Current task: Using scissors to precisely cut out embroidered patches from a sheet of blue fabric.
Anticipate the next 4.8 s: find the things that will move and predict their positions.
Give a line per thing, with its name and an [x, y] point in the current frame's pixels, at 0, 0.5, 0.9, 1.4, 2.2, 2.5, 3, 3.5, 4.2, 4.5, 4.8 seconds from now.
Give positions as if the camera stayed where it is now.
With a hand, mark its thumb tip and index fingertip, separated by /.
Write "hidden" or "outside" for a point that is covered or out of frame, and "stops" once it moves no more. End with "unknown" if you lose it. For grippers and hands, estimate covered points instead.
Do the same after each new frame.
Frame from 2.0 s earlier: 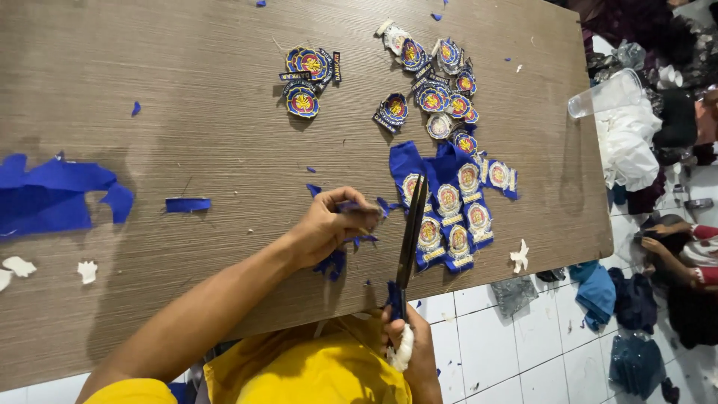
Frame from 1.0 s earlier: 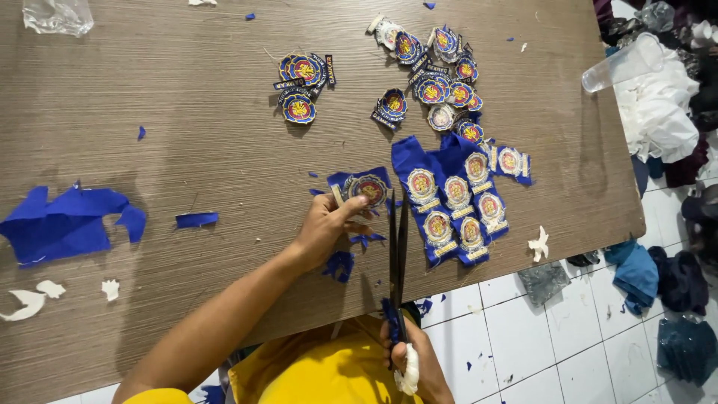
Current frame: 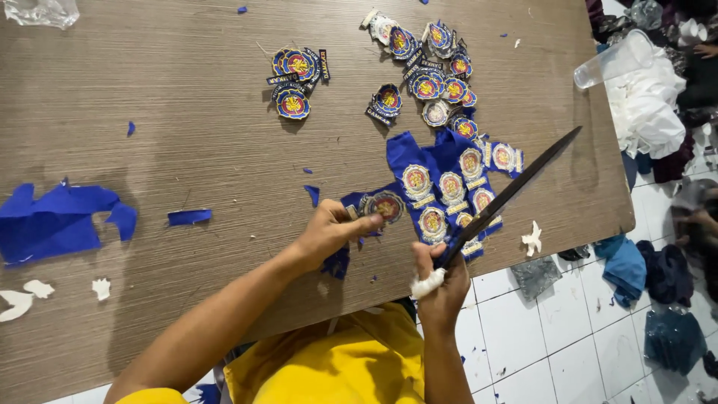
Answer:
large black scissors: [488, 213] [415, 265] [408, 278] [407, 282] [403, 276] [403, 277] [403, 277] [403, 275] [399, 267] stops
embroidered patch with blue fabric edging: [380, 208] [372, 202] [372, 205] [368, 208] [367, 212] [368, 213] [367, 214] [368, 215] [368, 220] stops
left hand: [378, 224]/[365, 236] [369, 207]/[368, 213] [373, 210]/[373, 211] [379, 219]/[374, 211] [380, 225]/[374, 214] [378, 227]/[374, 216] [379, 227]/[375, 216] [379, 226]/[374, 217] [381, 228]/[378, 224] stops
right hand: [419, 243]/[427, 259] [409, 307]/[400, 310] [407, 321]/[406, 335] [414, 332]/[406, 340] [406, 324]/[405, 336] [409, 327]/[408, 336] [412, 327]/[408, 337] [414, 332]/[409, 335] [398, 320]/[396, 325] [414, 333]/[395, 325] [406, 326]/[397, 326]

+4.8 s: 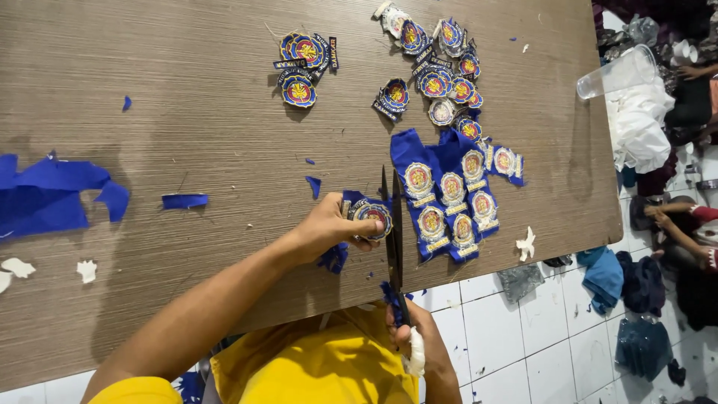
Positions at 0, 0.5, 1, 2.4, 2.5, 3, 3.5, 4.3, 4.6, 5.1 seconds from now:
left hand: [384, 228]/[380, 226] [380, 229]/[371, 231] [367, 230]/[362, 228] [379, 223]/[374, 229] [379, 223]/[374, 229] [370, 232]/[360, 237] [374, 234]/[365, 237] [382, 233]/[366, 237] [383, 232]/[377, 238] [382, 225]/[377, 217]
right hand: [402, 324]/[391, 324] [392, 318]/[392, 326] [389, 327]/[395, 329] [399, 322]/[384, 323] [399, 323]/[386, 324] [413, 341]/[395, 331] [416, 338]/[395, 331] [408, 339]/[392, 328] [394, 325]/[390, 326] [407, 337]/[390, 325]

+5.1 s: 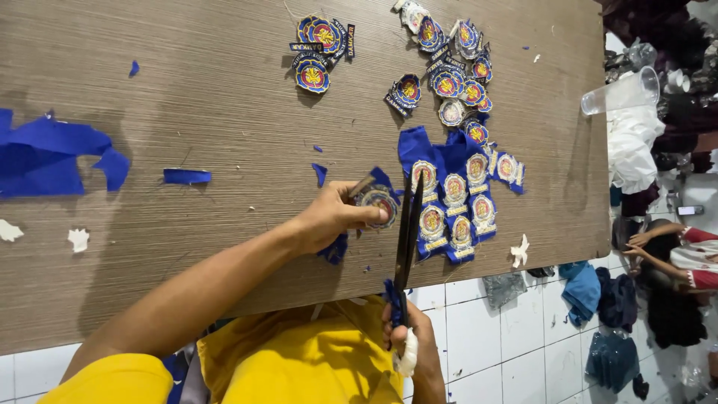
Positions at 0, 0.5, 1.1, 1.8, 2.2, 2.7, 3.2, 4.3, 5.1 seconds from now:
embroidered patch with blue fabric edging: [377, 205] [380, 178] [385, 198] [386, 201] [384, 201] [383, 202] [385, 204] [386, 204] [383, 214]
left hand: [387, 218]/[382, 210] [379, 191]/[381, 182] [387, 211]/[385, 203] [386, 214]/[383, 204] [386, 213]/[382, 203] [387, 213]/[380, 204] [384, 216]/[378, 203] [386, 218]/[382, 205] [391, 227]/[391, 234]
right hand: [402, 332]/[384, 319] [413, 348]/[384, 333] [406, 335]/[385, 328] [408, 335]/[388, 329] [403, 330]/[388, 328] [407, 334]/[388, 328] [422, 333]/[386, 336] [406, 332]/[389, 325] [405, 328]/[384, 321]

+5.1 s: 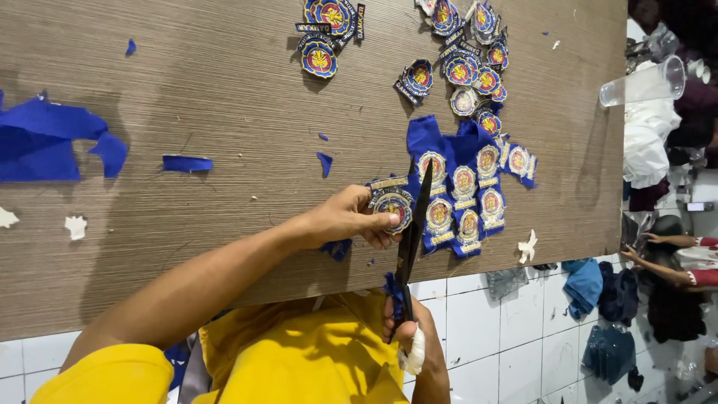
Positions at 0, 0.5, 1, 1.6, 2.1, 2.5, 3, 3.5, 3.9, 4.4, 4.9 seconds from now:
embroidered patch with blue fabric edging: [390, 208] [392, 207] [391, 208] [390, 206] [388, 204] [389, 205] [391, 211] [389, 213] [388, 213] [386, 222] [414, 231]
left hand: [398, 221]/[399, 228] [395, 222]/[393, 222] [396, 222]/[394, 228] [396, 219]/[389, 220] [387, 218]/[384, 220] [397, 210]/[386, 218] [396, 222]/[392, 227] [395, 221]/[384, 228] [395, 222]/[391, 229] [391, 203]/[391, 201] [399, 235]/[374, 233]

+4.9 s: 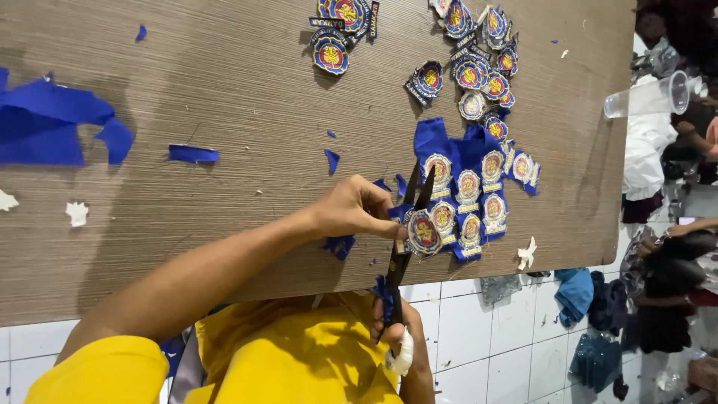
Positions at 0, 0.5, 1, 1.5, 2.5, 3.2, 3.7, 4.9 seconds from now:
large black scissors: [398, 260] [393, 257] [396, 257] [396, 257] [397, 262] [400, 258] [412, 254] [484, 233]
embroidered patch with blue fabric edging: [421, 232] [413, 226] [418, 230] [422, 229] [423, 240] [419, 234] [403, 208] [400, 260]
left hand: [406, 236]/[380, 232] [402, 238]/[373, 234] [401, 211]/[391, 231] [402, 225]/[398, 223] [401, 231]/[398, 226] [399, 223]/[395, 219] [398, 199]/[393, 186] [396, 249]/[412, 208]
right hand: [398, 330]/[377, 317] [392, 324]/[374, 315] [392, 325]/[375, 316] [397, 327]/[373, 318] [409, 336]/[369, 319] [409, 334]/[374, 314] [406, 327]/[390, 310] [406, 253]/[416, 255]

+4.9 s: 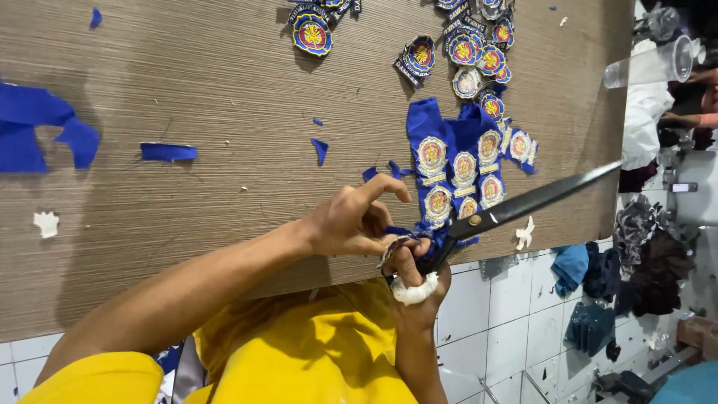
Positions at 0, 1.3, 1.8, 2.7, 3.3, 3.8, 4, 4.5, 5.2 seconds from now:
large black scissors: [482, 220] [396, 253] [394, 243] [395, 243] [398, 243] [413, 252] [410, 253] [412, 250] [414, 258]
embroidered patch with blue fabric edging: [396, 251] [382, 209] [381, 210] [380, 211] [382, 210] [382, 201] [378, 200] [383, 194] [385, 191]
left hand: [392, 241]/[406, 198] [393, 193]/[394, 193] [394, 193]/[387, 197] [393, 195]/[387, 199] [394, 194]/[387, 198] [392, 190]/[392, 184] [387, 189]/[390, 183] [390, 183]/[387, 178] [389, 181]/[392, 171]
right hand: [402, 244]/[413, 245] [399, 330]/[378, 314] [387, 306]/[381, 304] [375, 298]/[381, 305] [390, 299]/[383, 308] [385, 301]/[401, 307] [377, 303]/[415, 314] [382, 296]/[393, 303] [386, 312]/[419, 324]

